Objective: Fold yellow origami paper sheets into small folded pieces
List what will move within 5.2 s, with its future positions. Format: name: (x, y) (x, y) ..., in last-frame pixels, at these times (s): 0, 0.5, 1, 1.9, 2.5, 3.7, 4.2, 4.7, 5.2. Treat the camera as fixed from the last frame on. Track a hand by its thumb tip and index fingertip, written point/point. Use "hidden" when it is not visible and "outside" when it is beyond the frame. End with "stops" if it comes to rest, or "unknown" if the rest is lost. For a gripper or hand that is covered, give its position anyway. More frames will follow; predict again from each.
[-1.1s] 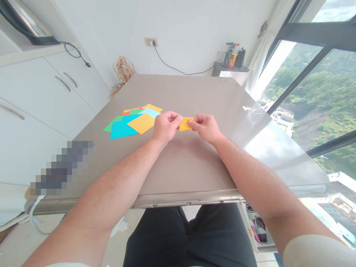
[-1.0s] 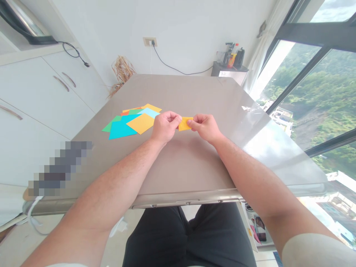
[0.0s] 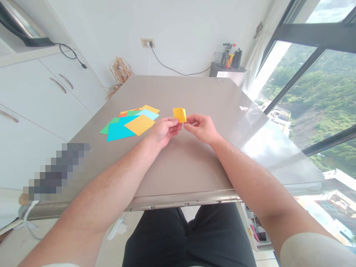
small folded yellow origami paper: (180, 115) (182, 114) (183, 114) (188, 118) (184, 117) (181, 124) stops
left hand: (180, 120)/(176, 122) (182, 119)/(178, 122) (183, 118)/(178, 122) (188, 121)/(183, 125) (184, 121)/(180, 124) (185, 121)/(183, 122) (184, 120)/(181, 121) (184, 121)/(183, 123) (185, 121)/(183, 124)
right hand: (185, 125)/(183, 123) (183, 124)/(185, 124) (184, 120)/(191, 123) (184, 120)/(191, 122) (185, 118)/(189, 120) (179, 124)/(189, 130) (184, 123)/(187, 125) (184, 125)/(186, 126) (185, 123)/(184, 124)

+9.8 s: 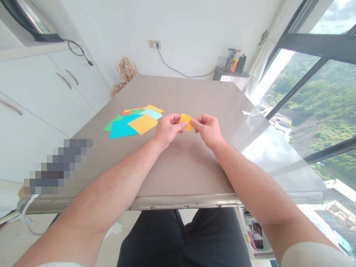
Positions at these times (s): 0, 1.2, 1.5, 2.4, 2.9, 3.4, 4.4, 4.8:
left hand: (189, 123)/(186, 121) (188, 126)/(183, 127) (187, 125)/(186, 125) (185, 125)/(186, 115) (186, 123)/(187, 116) (185, 124)/(187, 116) (184, 124)/(188, 116) (181, 123)/(184, 119)
right hand: (190, 121)/(195, 126) (189, 123)/(193, 127) (190, 125)/(189, 120) (190, 125)/(195, 122) (192, 129)/(188, 123) (195, 128)/(187, 123) (195, 126)/(188, 122) (194, 125)/(187, 119)

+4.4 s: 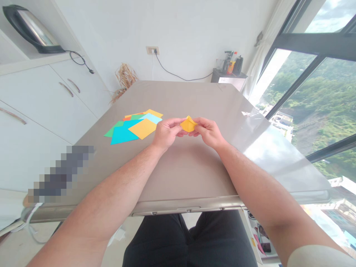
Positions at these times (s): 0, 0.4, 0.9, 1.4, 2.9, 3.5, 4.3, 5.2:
left hand: (184, 127)/(188, 119) (181, 126)/(184, 122) (182, 127)/(181, 124) (189, 125)/(183, 129) (193, 129)/(190, 127) (191, 126)/(187, 127) stops
right hand: (195, 128)/(188, 125) (194, 127)/(186, 122) (195, 127)/(193, 127) (194, 131)/(189, 130) (189, 126)/(194, 129) (189, 125)/(193, 128) (188, 126)/(192, 130) (187, 127)/(191, 131)

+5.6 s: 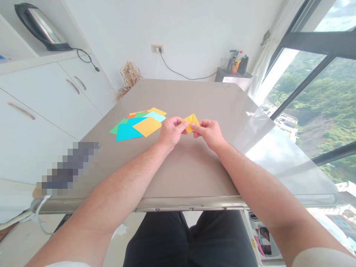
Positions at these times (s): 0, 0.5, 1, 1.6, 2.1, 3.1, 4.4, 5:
left hand: (189, 122)/(187, 126) (191, 123)/(188, 126) (189, 120)/(190, 126) (193, 129)/(197, 125) (195, 125)/(192, 125) (189, 124)/(187, 121) (194, 125)/(191, 125) (192, 124)/(189, 126)
right hand: (190, 125)/(194, 130) (191, 124)/(195, 130) (194, 122)/(198, 128) (192, 124)/(194, 123) (194, 127)/(197, 128) (199, 126)/(193, 124) (193, 126)/(196, 128) (192, 127)/(195, 129)

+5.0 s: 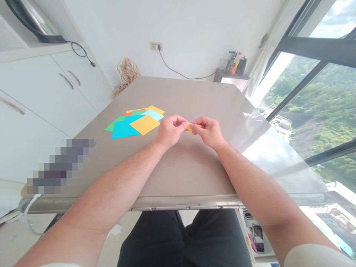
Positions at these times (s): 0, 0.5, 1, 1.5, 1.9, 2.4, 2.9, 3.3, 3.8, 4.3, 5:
left hand: (191, 123)/(187, 125) (188, 123)/(186, 124) (190, 122)/(187, 125) (187, 121)/(185, 123) (187, 121)/(185, 123) (188, 122)/(185, 124) (189, 121)/(185, 123) (187, 119)/(185, 123) (190, 122)/(188, 123) (191, 129)/(191, 122) (195, 132)/(190, 123)

